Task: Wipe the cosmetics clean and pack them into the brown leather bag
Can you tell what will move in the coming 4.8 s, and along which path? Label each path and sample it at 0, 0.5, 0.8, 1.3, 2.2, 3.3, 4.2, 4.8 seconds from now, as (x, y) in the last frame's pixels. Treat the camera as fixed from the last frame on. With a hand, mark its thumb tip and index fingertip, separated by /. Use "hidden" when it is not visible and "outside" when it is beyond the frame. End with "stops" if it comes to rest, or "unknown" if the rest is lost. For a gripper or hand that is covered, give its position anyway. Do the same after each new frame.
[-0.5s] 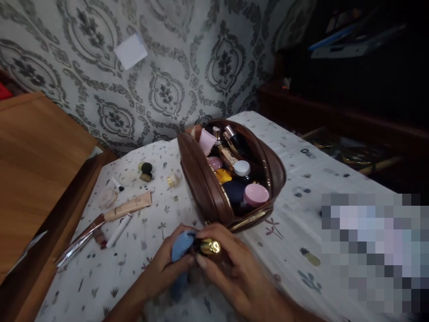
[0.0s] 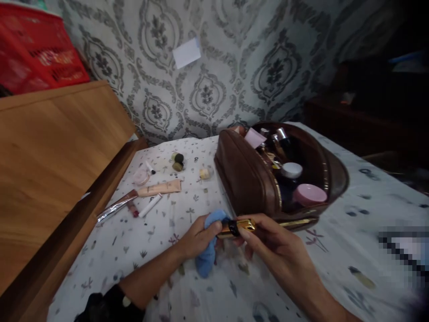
blue cleaning cloth: (210, 241) (200, 235) (202, 239) (207, 243) (231, 204) (256, 206) (249, 207) (247, 209)
gold and black mascara tube: (235, 227) (224, 226) (227, 227) (231, 227) (245, 224) (359, 205) (366, 185) (336, 176)
left hand: (221, 221)/(223, 234) (204, 203)/(214, 218) (211, 209)/(218, 221) (221, 219)/(223, 219) (230, 206)/(242, 191) (243, 200)/(273, 186) (237, 204)/(267, 189) (234, 204)/(261, 191)
right hand: (239, 227)/(234, 222) (230, 237)/(230, 227) (236, 231)/(231, 220) (242, 232)/(231, 214) (256, 223)/(249, 206) (387, 199)/(378, 181) (383, 193)/(397, 172) (348, 188)/(354, 166)

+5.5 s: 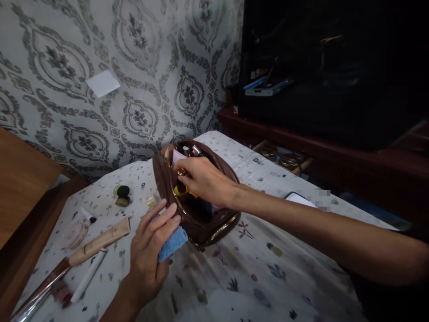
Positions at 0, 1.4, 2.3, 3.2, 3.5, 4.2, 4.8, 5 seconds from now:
blue cleaning cloth: (172, 243) (154, 238) (84, 239) (131, 270) (130, 288) (142, 274) (129, 293) (123, 296)
round pink powder jar with metallic rim: (73, 235) (73, 235) hidden (156, 235) (159, 244) (166, 252) (158, 247) (161, 248)
left hand: (166, 242)/(180, 219) (138, 243)/(154, 219) (93, 228)/(85, 214) (140, 235)/(146, 234) (129, 247)/(146, 239) (131, 270)/(140, 262) (123, 262)/(133, 260) (121, 263)/(134, 252)
right hand: (182, 175)/(174, 176) (179, 163)/(166, 158) (139, 268)/(143, 267) (144, 266)/(147, 237) (141, 281)/(146, 242) (144, 281)/(137, 265) (151, 277)/(142, 251) (144, 278)/(141, 251)

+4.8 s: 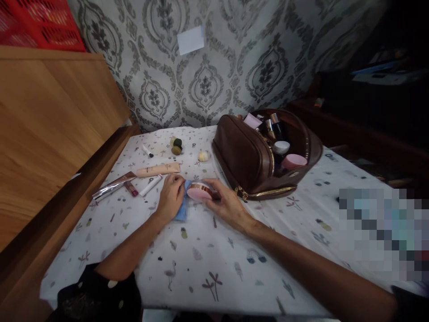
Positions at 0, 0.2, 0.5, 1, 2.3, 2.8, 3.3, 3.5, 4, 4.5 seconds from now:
blue cleaning cloth: (182, 204) (179, 203) (181, 200) (187, 189) (194, 195) (192, 198) (190, 193) (191, 193) (192, 192) (185, 191)
round pink powder jar with metallic rim: (200, 192) (202, 193) (202, 192) (203, 192) (207, 194) (210, 188) (206, 203) (208, 197) (208, 186) (204, 187)
left hand: (183, 184)/(188, 186) (183, 182)/(190, 182) (176, 202)/(186, 182) (184, 194)/(190, 186) (190, 196)/(198, 189) (192, 194)/(194, 189) (187, 193)/(193, 186) (187, 193)/(194, 185) (192, 192)/(192, 183) (187, 186)/(186, 182)
right hand: (204, 199)/(200, 182) (202, 196)/(200, 180) (203, 194)/(200, 180) (202, 195)/(199, 185) (204, 198)/(202, 186) (209, 182)/(214, 177) (201, 195)/(207, 194) (206, 185)/(208, 190) (215, 174)/(206, 177) (215, 174)/(199, 179)

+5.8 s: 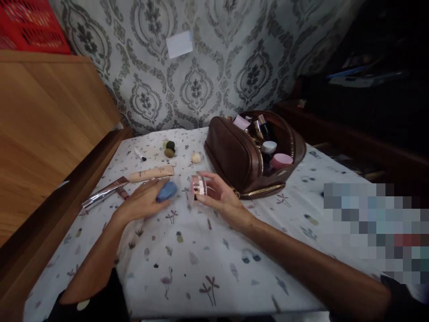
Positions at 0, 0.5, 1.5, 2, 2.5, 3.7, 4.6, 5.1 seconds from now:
round pink powder jar with metallic rim: (198, 188) (194, 195) (194, 192) (197, 198) (196, 195) (228, 187) (333, 146) (264, 147)
left hand: (171, 199)/(173, 180) (199, 213)/(195, 177) (196, 208)/(191, 181) (200, 213)/(197, 181) (200, 208)/(192, 178) (218, 163)/(226, 169) (234, 166)/(258, 152) (232, 168)/(254, 154)
right hand: (197, 195)/(199, 176) (199, 196)/(192, 182) (195, 204)/(193, 180) (200, 188)/(193, 189) (197, 193)/(193, 183) unknown

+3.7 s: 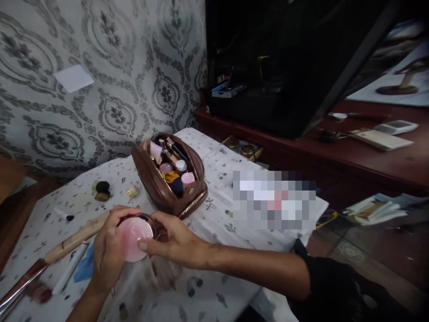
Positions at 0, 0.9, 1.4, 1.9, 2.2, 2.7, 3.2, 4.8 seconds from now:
gold and black mascara tube: hidden (156, 162) (156, 162) (156, 162) (156, 162) (156, 162) (158, 157) (170, 172)
round pink powder jar with metallic rim: (136, 238) (197, 172) (168, 176) hidden hidden hidden hidden hidden
left hand: (113, 222)/(138, 213) (146, 204)/(157, 187) (147, 206)/(157, 188) stops

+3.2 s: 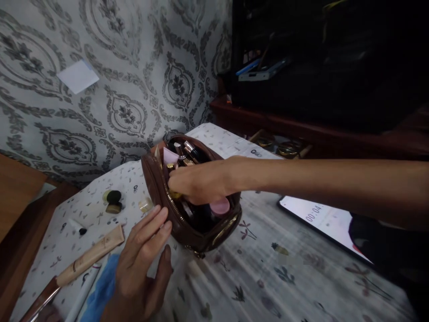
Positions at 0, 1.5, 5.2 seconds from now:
gold and black mascara tube: (172, 170) (189, 196) (203, 224)
right hand: (188, 191)/(187, 197) (197, 198)/(191, 201) unknown

